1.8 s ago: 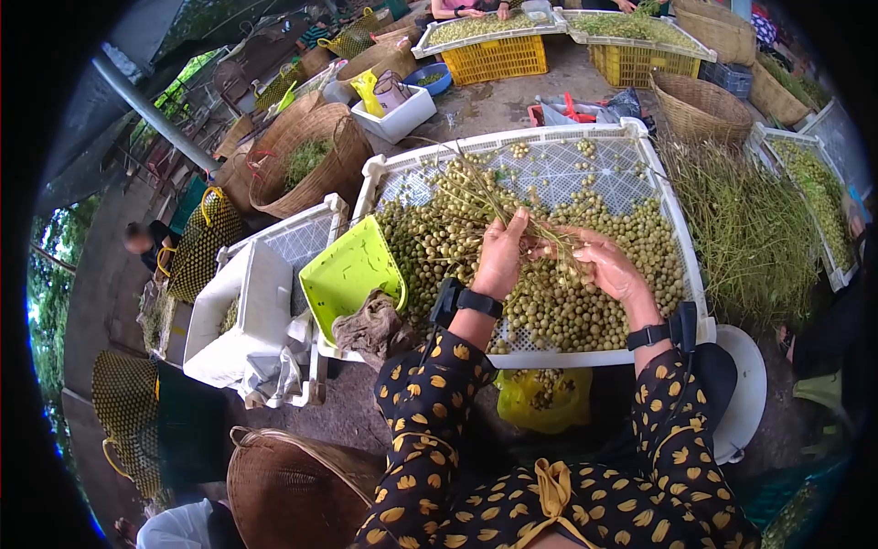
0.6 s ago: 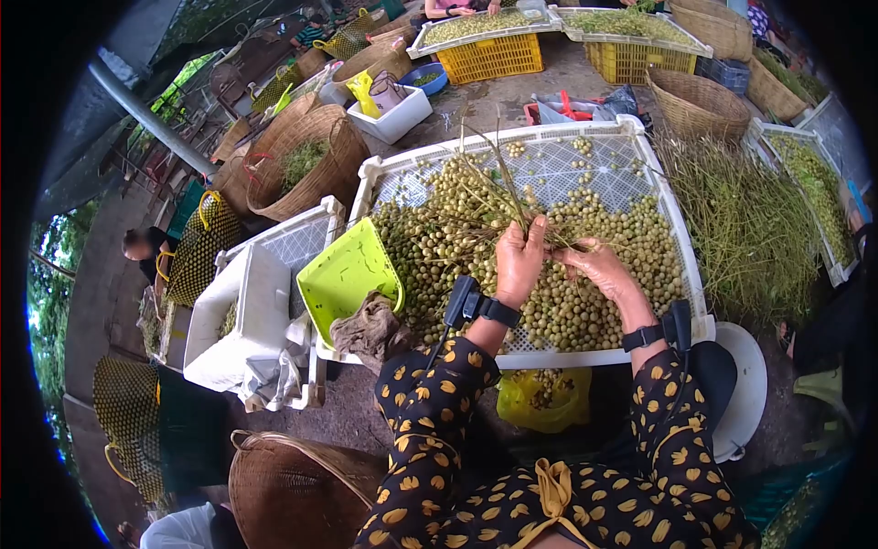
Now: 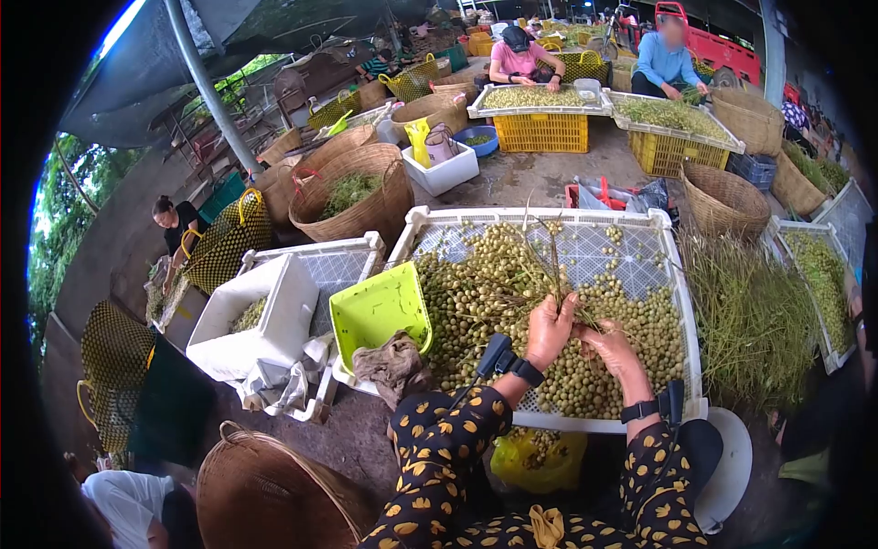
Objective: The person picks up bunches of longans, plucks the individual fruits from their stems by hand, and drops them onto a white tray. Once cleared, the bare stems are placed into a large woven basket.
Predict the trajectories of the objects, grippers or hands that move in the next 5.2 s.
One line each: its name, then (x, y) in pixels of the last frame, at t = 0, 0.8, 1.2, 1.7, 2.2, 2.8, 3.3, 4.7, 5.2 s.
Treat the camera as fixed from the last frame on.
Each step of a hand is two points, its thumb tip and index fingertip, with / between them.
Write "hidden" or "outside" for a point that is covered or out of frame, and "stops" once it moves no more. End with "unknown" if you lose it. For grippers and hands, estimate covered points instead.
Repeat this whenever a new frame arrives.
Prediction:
bunch of longan stems: (554, 285) (555, 283) (563, 284) (562, 295) (537, 279) (549, 287) (543, 291) (529, 287) (532, 285)
left hand: (574, 297)/(570, 310) (573, 294)/(569, 308) (574, 298)/(575, 300) (583, 302)/(586, 310) (562, 284)/(566, 287) (565, 296)/(562, 303) (564, 294)/(564, 295) (546, 284)/(548, 289) (549, 282)/(552, 286)
right hand: (579, 329)/(589, 323) (584, 329)/(581, 323) (577, 327)/(574, 331) (582, 323)/(581, 325) (587, 323)/(586, 318) (592, 331)/(593, 323) (608, 315)/(604, 311) (594, 325)/(590, 328) (614, 310)/(613, 312)

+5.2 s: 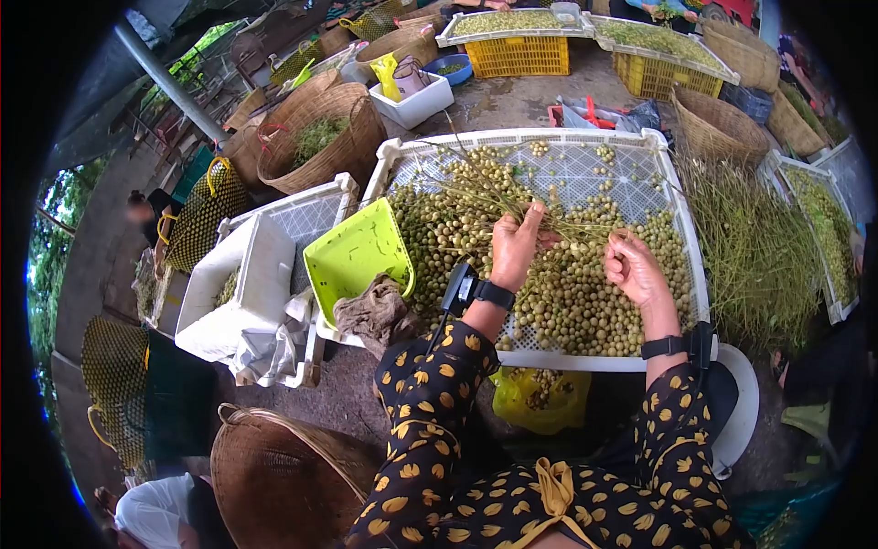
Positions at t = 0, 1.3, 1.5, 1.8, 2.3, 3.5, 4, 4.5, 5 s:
bunch of longan stems: (519, 210) (499, 213) (520, 215) (530, 219) (523, 218) (617, 218) hidden hidden hidden
thin branched longan sprig: hidden hidden hidden hidden hidden hidden hidden (532, 250) (610, 214)
left hand: (538, 205)/(542, 210) (513, 197)/(518, 211) (539, 206)/(543, 213) (560, 221)/(559, 223) (543, 211)/(547, 218) (616, 236)/(602, 214) (563, 260)/(530, 243) (536, 282)/(527, 283) (570, 231)/(569, 207)
right hand: (615, 235)/(614, 237) (593, 260)/(590, 268) (589, 245)/(577, 258) (575, 248)/(570, 257) (586, 255)/(588, 259) (618, 254)/(622, 238) (722, 228)/(738, 210) (549, 291)/(542, 256) (605, 228)/(594, 221)

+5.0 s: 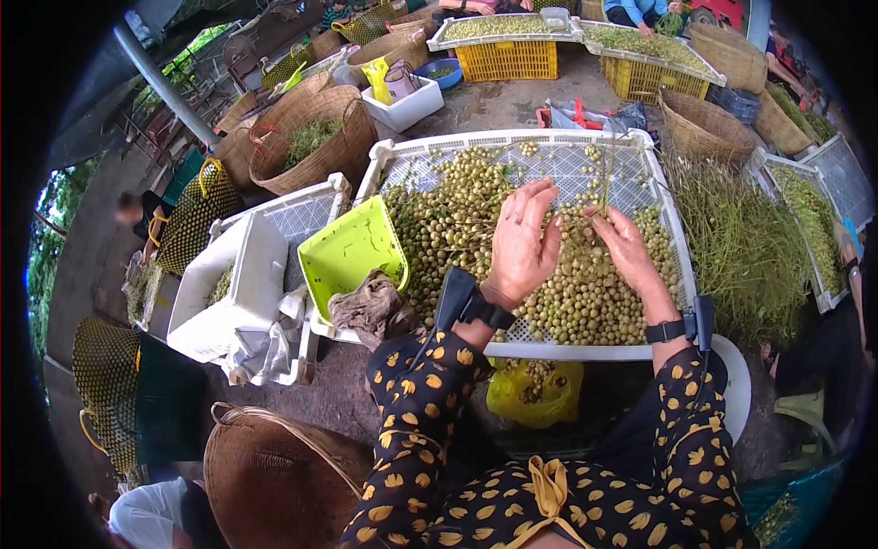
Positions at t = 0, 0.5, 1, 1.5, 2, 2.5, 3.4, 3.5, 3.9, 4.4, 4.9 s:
thin branched longan sprig: (598, 206) (571, 221) (541, 230) (558, 247) (559, 244) (526, 218) (550, 214) (547, 211) (545, 198) (559, 209) (533, 202)
left hand: (561, 220)/(560, 196) (555, 236)/(553, 238) (534, 236)/(525, 239) (548, 247)/(549, 246) (558, 247)/(559, 247) (527, 216)/(532, 221) (564, 224)/(559, 241) (561, 219)/(556, 234) (557, 206)/(549, 219) (577, 218)/(564, 232) (539, 199)/(547, 208)
right hand: (594, 218)/(583, 213) (594, 225)/(587, 223) (602, 228)/(610, 198) (601, 250)/(595, 253) (597, 248)/(601, 242) (616, 251)/(622, 242) (574, 250)/(575, 240) (576, 249)/(576, 237) (587, 226)/(580, 225) (611, 218)/(606, 222) (601, 228)/(595, 233)

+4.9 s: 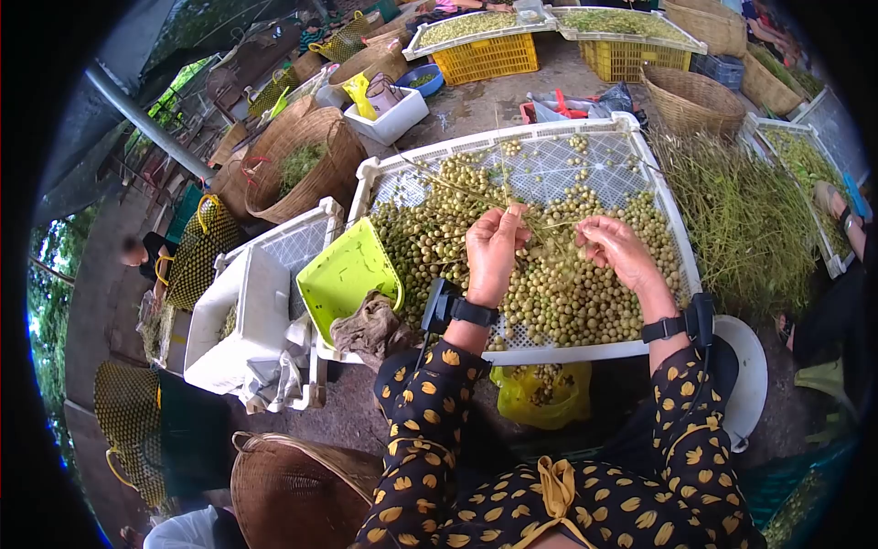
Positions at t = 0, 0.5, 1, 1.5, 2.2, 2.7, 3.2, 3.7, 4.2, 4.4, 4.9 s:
thin branched longan sprig: (510, 209) (506, 215) (510, 216) (510, 215) (502, 211) (489, 208) (503, 210) (506, 212) (511, 212) (513, 209) (534, 216)
left hand: (514, 206)/(525, 213) (514, 208)/(526, 215) (521, 212)/(530, 217) (519, 213)/(527, 220) (506, 208)/(516, 215) (487, 200)/(496, 210) (502, 205)/(511, 212) (512, 209)/(518, 222) (522, 212)/(534, 220) (525, 214)/(531, 227) (546, 220)/(544, 239)
right hand: (586, 226)/(581, 231) (565, 247)/(566, 242) (568, 251)/(574, 244) (564, 255)/(564, 249) (577, 235)/(582, 241) (571, 251)/(564, 260) (579, 250)/(578, 259) (747, 307)/(755, 311) (574, 236)/(580, 227) (538, 237)/(535, 218) (564, 234)/(561, 225)

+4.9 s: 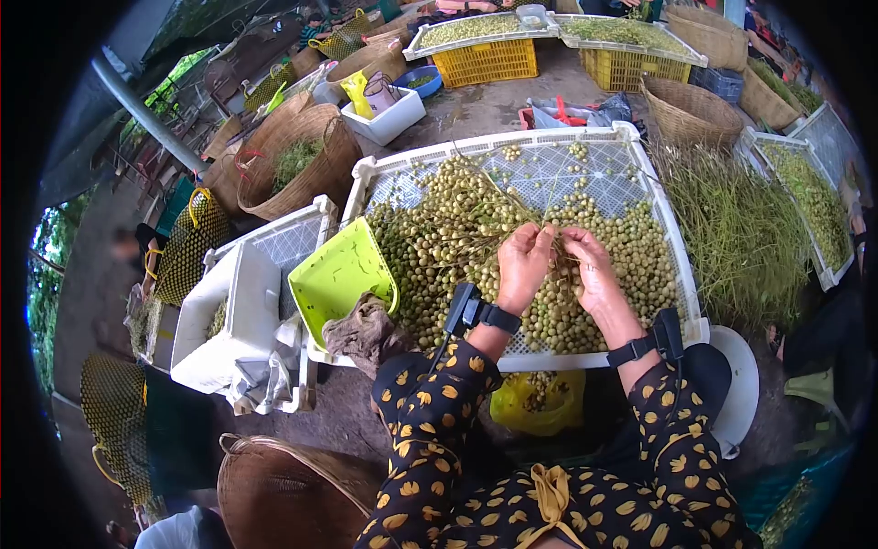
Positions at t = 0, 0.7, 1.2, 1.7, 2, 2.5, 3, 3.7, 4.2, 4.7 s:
thin branched longan sprig: (538, 222) (558, 218) (550, 220) (546, 215) (547, 217) (543, 219) (515, 212) (535, 218) (538, 221) (521, 216)
left hand: (549, 227)/(547, 246) (568, 233)/(560, 246) (553, 229)/(546, 241) (554, 229)/(549, 234) (557, 234)/(552, 232) (549, 228)/(547, 231) (523, 214)/(527, 221) (538, 221)/(544, 226) (545, 227)/(546, 232) (526, 215)/(531, 219)
right hand: (567, 242)/(564, 232) (585, 224)/(572, 228) (576, 228)/(573, 225) (558, 247)/(553, 246) (563, 245)/(561, 236) (570, 250)/(570, 237) (571, 248)/(580, 235) (571, 249)/(565, 243) (577, 249)/(573, 244) (591, 249)/(592, 233)

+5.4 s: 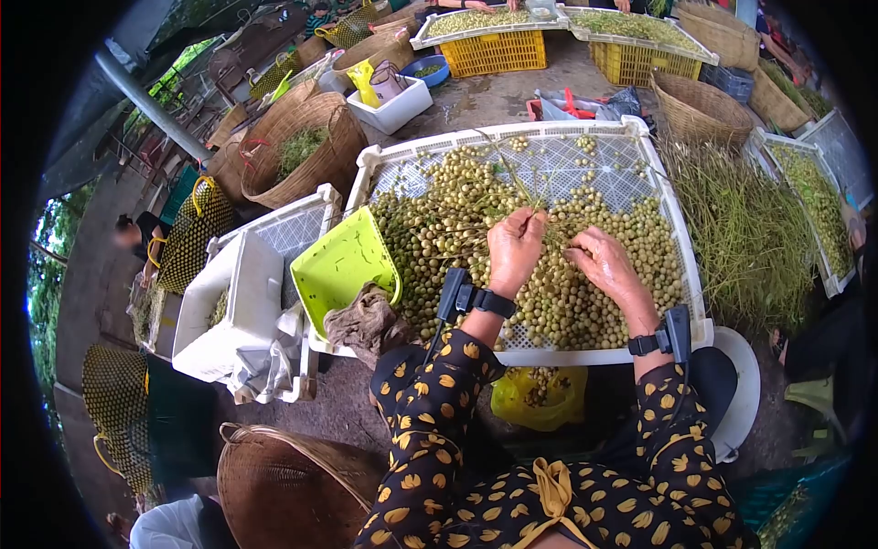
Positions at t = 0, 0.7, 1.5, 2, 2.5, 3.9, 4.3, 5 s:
thin branched longan sprig: (536, 210) (516, 204) (529, 209) (530, 210) (527, 209) (522, 213) stops
left hand: (540, 216)/(538, 218) (521, 201)/(527, 208) (534, 205)/(544, 212) (536, 206)/(544, 216) (536, 207)/(544, 213) (527, 206)/(532, 211) (527, 210)/(531, 216) (522, 205)/(525, 213)
right hand: (574, 250)/(575, 244) (602, 227)/(597, 217) (591, 227)/(586, 232) (601, 220)/(590, 218) (575, 243)/(571, 242) (569, 249)/(577, 256) (576, 251)/(568, 242) (580, 246)/(578, 241)

